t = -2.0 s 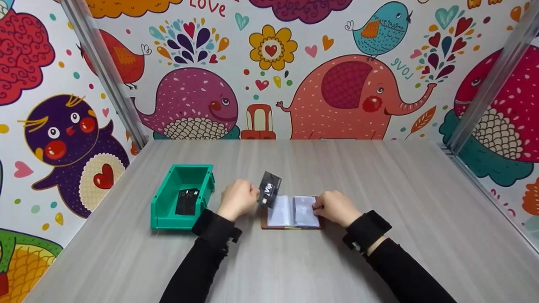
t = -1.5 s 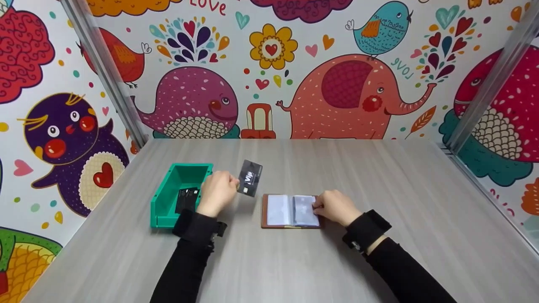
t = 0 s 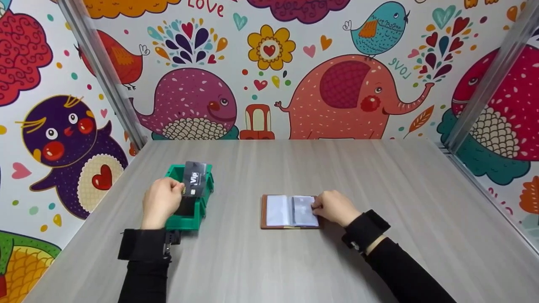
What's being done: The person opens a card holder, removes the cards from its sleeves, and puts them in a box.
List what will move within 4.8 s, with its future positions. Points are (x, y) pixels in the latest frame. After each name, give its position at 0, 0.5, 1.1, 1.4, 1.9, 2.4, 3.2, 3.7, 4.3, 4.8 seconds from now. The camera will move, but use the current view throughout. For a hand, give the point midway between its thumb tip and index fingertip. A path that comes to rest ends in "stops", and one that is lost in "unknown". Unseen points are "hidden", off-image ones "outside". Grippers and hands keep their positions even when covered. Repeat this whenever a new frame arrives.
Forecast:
black VIP card: (195, 179) (182, 185) (187, 191) (186, 202) stops
left hand: (180, 192) (166, 199) (172, 204) (171, 204) (170, 204) (174, 199) (195, 189) (218, 189) (246, 199) (263, 212)

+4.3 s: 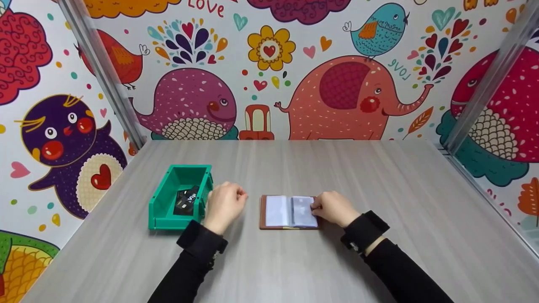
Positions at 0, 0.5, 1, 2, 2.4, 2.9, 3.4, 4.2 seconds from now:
left hand: (245, 199) (262, 213) (265, 220) stops
right hand: (312, 215) (313, 215) (313, 215) (312, 214) (312, 213) (310, 204) (309, 203) (310, 209)

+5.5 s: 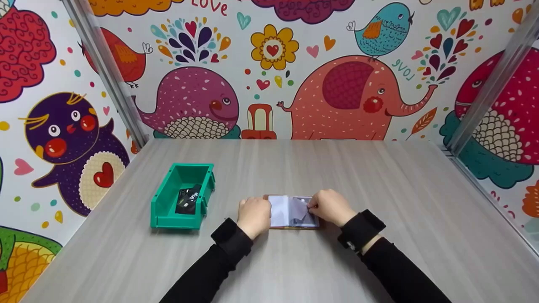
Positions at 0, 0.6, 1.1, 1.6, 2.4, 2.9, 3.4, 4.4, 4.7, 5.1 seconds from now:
translucent card holder sleeve: (299, 209) (298, 209) (297, 209) (297, 209) (299, 208) (299, 208) (299, 208) (297, 208) (293, 205) (287, 209)
left hand: (267, 222) (267, 222) (268, 221) (282, 212) (301, 219) (298, 222) (294, 222) (291, 218) (288, 217) (283, 216)

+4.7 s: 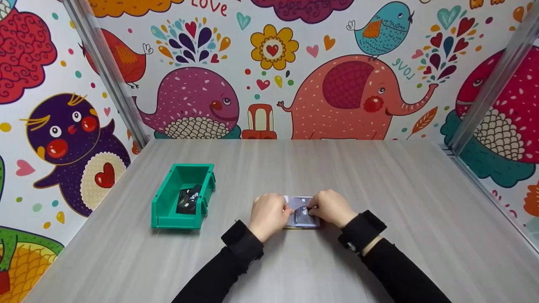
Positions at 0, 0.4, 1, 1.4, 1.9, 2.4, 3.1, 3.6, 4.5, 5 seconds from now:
translucent card holder sleeve: (293, 205) (287, 209) (283, 210) stops
left hand: (288, 216) (283, 216) (271, 216) (266, 217) stops

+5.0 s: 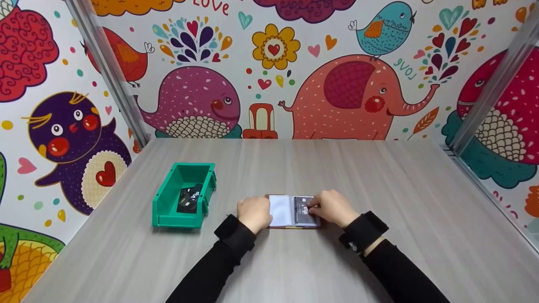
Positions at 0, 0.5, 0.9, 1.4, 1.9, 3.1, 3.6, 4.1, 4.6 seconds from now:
left hand: (266, 219) (266, 219) (267, 218) (267, 217) (267, 219) (280, 217) (285, 215) (288, 217) (293, 217)

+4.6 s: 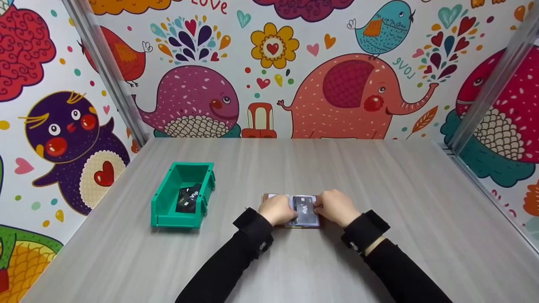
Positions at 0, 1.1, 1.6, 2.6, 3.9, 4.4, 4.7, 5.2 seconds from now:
black VIP card: (304, 210) (304, 209) (303, 209) (296, 207) (288, 204) (278, 197) (267, 187) (245, 176)
left hand: (292, 217) (293, 215) (293, 216) (285, 217) (274, 212) (262, 206) (252, 199) (232, 189)

